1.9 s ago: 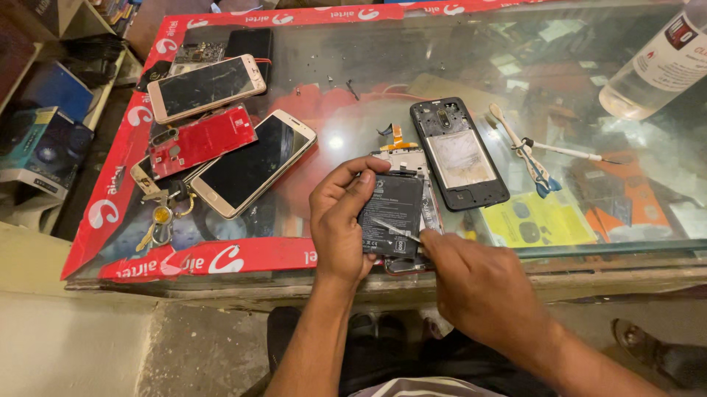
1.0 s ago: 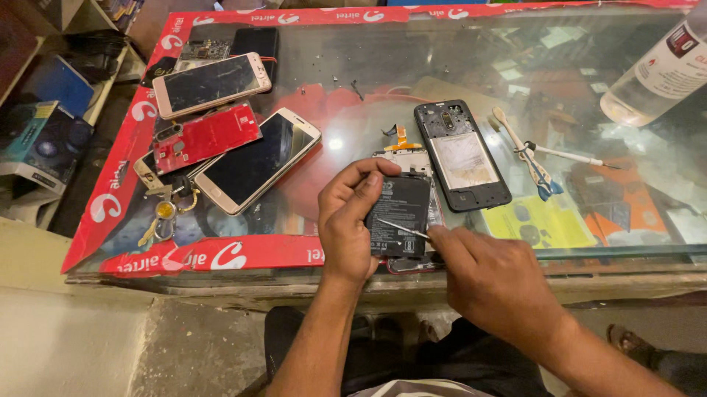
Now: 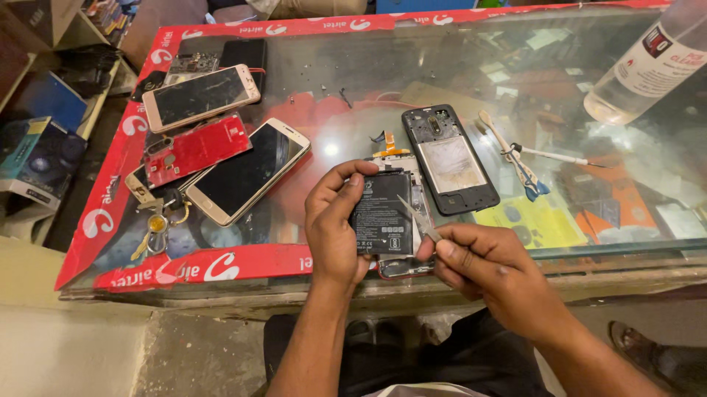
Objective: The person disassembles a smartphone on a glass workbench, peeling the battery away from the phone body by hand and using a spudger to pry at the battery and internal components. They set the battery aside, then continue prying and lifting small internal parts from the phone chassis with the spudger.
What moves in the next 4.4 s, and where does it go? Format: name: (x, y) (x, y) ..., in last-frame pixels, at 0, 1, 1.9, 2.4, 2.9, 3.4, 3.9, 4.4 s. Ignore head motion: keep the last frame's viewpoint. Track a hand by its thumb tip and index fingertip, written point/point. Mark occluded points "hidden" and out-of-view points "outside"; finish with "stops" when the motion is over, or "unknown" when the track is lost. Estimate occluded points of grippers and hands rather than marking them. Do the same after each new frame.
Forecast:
black phone battery: (382, 214) (382, 213) (386, 209) (392, 214) (397, 209) (376, 213) stops
metal tweezers used as a spudger: (425, 225) (432, 220) (442, 211) (452, 223) (467, 224) (406, 222) (375, 219) (392, 208)
left hand: (356, 177)/(372, 170) (356, 176)/(372, 168) (385, 196)/(377, 156) (401, 207)/(381, 152) (400, 200)/(404, 166) (335, 183)/(397, 155) (326, 184)/(396, 163) (332, 186)/(397, 165)
right hand: (448, 243)/(428, 257) (443, 234)/(436, 235) (449, 229)/(437, 201) (428, 229)/(434, 226) (425, 229)/(425, 196) (414, 259)/(413, 224) (394, 255)/(390, 219) (397, 253)/(391, 215)

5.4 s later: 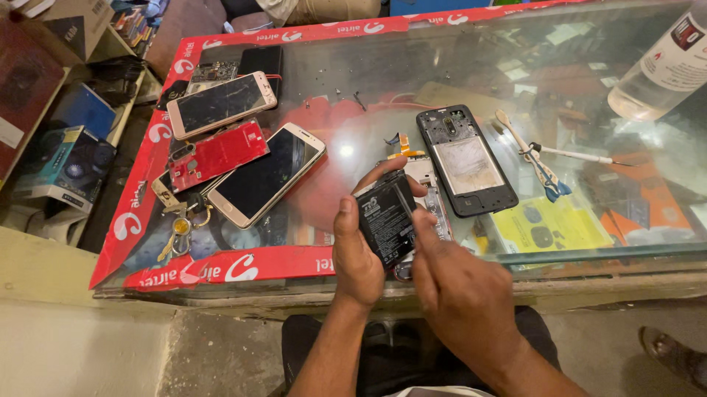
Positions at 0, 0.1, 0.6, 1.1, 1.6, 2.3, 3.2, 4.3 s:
metal tweezers used as a spudger: (409, 208) (397, 221) (416, 203) (418, 205) (421, 206) (419, 200) (397, 220) (410, 213)
right hand: (418, 251)/(417, 210) (412, 257)/(410, 212) (419, 250)/(416, 207) (421, 244)/(422, 208) (429, 236)/(431, 202) (428, 234)/(427, 196) (418, 252)/(413, 213) (422, 249)/(418, 212)

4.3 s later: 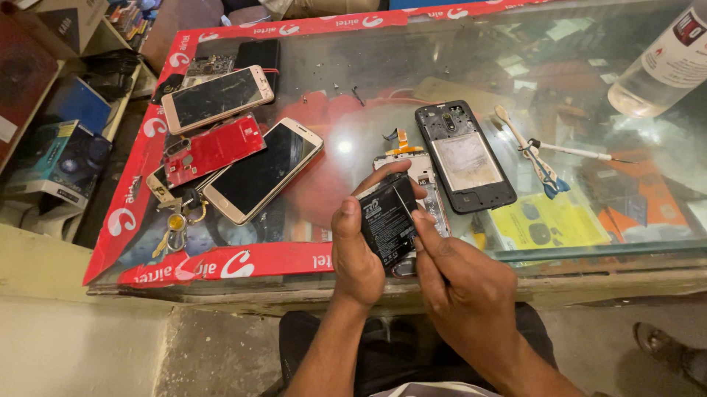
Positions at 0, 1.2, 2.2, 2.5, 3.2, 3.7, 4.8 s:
metal tweezers used as a spudger: (409, 212) (388, 232) (390, 226) (390, 225) (392, 224) (392, 222) (387, 260)
left hand: (347, 198)/(406, 165) (345, 196)/(405, 164) (351, 198)/(406, 164) (353, 199)/(406, 165) (354, 197)/(406, 164) (353, 195)/(405, 165) (324, 188)/(381, 147)
right hand: (420, 248)/(416, 210) (406, 263)/(401, 225) (405, 264)/(398, 228) (405, 265)/(398, 229) (401, 264)/(398, 227) (398, 262)/(397, 223) (408, 299)/(398, 266)

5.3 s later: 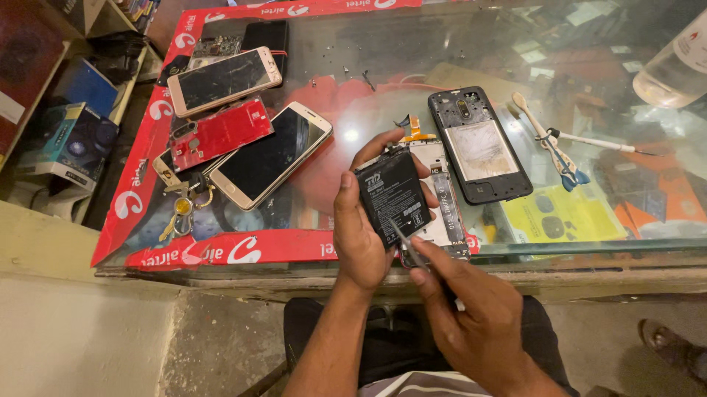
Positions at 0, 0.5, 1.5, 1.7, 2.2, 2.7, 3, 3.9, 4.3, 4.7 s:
black phone battery: (392, 197) (391, 197) (372, 217) (373, 215) (367, 208) (358, 205) (362, 208) (427, 183) (434, 178) (446, 180)
metal tweezers used as a spudger: (411, 249) (434, 229) (371, 233) (374, 213) (364, 253) (390, 226) (392, 239) (492, 182) (494, 183) (496, 171)
left hand: (344, 171)/(398, 135) (341, 166)/(399, 139) (347, 152)/(383, 171) (350, 157)/(384, 177) (348, 151)/(377, 171) (301, 156)/(368, 162) (318, 162)/(369, 155) (423, 194)/(402, 139) (412, 179)/(407, 157) (413, 189)/(420, 164)
right hand: (415, 273)/(417, 239) (443, 245)/(452, 230) (351, 287)/(404, 228) (351, 281)/(406, 226) (349, 274)/(397, 244) (416, 240)/(399, 201) (409, 277)/(398, 234) (467, 205)/(458, 199) (468, 204)/(464, 194) (476, 195)/(466, 185)

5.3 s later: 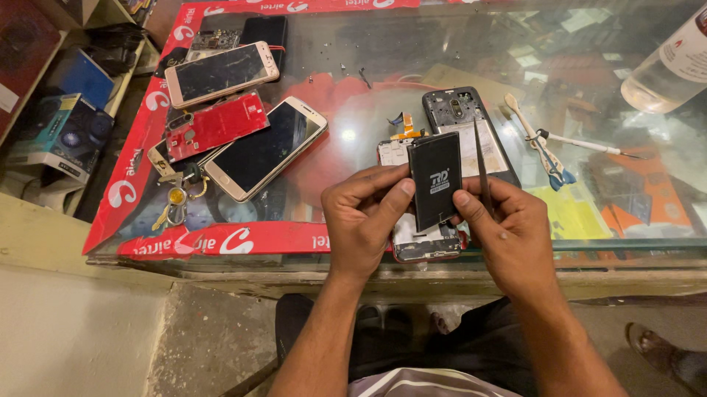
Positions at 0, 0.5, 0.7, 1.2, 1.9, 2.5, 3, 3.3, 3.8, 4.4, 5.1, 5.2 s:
black phone battery: (435, 181) (436, 178) (436, 182) (443, 194) (449, 196) (459, 186) (422, 188) (428, 195) (436, 200) stops
metal tweezers used as a spudger: (483, 173) (481, 174) (471, 172) (458, 173) (460, 182) (474, 174) (488, 166) (460, 170) (451, 183) (449, 200) (448, 206) (448, 207)
left hand: (406, 185)/(410, 167) (409, 182)/(416, 177) (414, 189)/(416, 175) (434, 202)/(423, 173) (448, 217)/(435, 165) (475, 249)/(444, 163) (438, 231)/(421, 152) (444, 240)/(437, 164) (444, 253)/(439, 180) (442, 246)/(437, 174) stops
right hand: (458, 197)/(452, 189) (458, 195)/(452, 188) (456, 194)/(451, 183) (456, 199)/(450, 187) (456, 198)/(443, 191) (458, 204)/(444, 212) (487, 183)/(470, 173) (462, 217)/(470, 193) (452, 249)/(470, 208) (439, 244)/(465, 221) (434, 241)/(463, 224) (435, 241)/(463, 227)

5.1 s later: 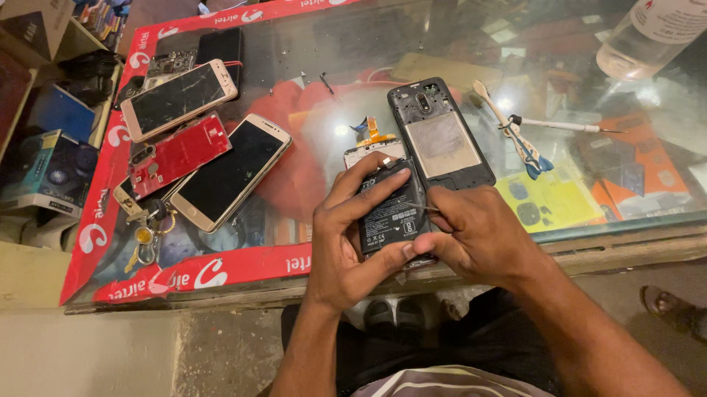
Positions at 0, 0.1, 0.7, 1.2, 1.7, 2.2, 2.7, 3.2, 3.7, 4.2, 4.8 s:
black phone battery: (394, 211) (394, 210) (393, 217) (390, 216) (401, 224) (314, 214) (295, 209) stops
metal tweezers used as a spudger: (423, 206) (423, 207) (422, 201) (431, 232) (488, 197) (554, 156) (554, 156) (550, 155) (550, 154) (551, 153) (583, 138)
opened phone chassis with orange flex cable: (373, 151) (373, 151) (373, 151) (373, 151) (373, 151) (373, 151) (373, 151) (373, 151) (398, 219) (388, 205) (383, 182)
left hand: (410, 255)/(403, 176) (412, 254)/(404, 180) (407, 270)/(406, 190) (412, 267)/(404, 186) (422, 275)/(413, 193) (341, 239)/(317, 191) (356, 233)/(353, 203) (398, 173)/(397, 166) (402, 188)/(390, 180) (396, 266)/(393, 241) (397, 240)/(389, 217)
right hand: (412, 246)/(443, 223) (412, 246)/(443, 225) (411, 270)/(441, 215) (416, 265)/(447, 231) (444, 189)/(440, 194) (505, 147)/(493, 164) (500, 149)/(490, 163) (497, 148)/(487, 165) (494, 148)/(484, 166) (495, 149)/(484, 169) (549, 136)/(568, 95)

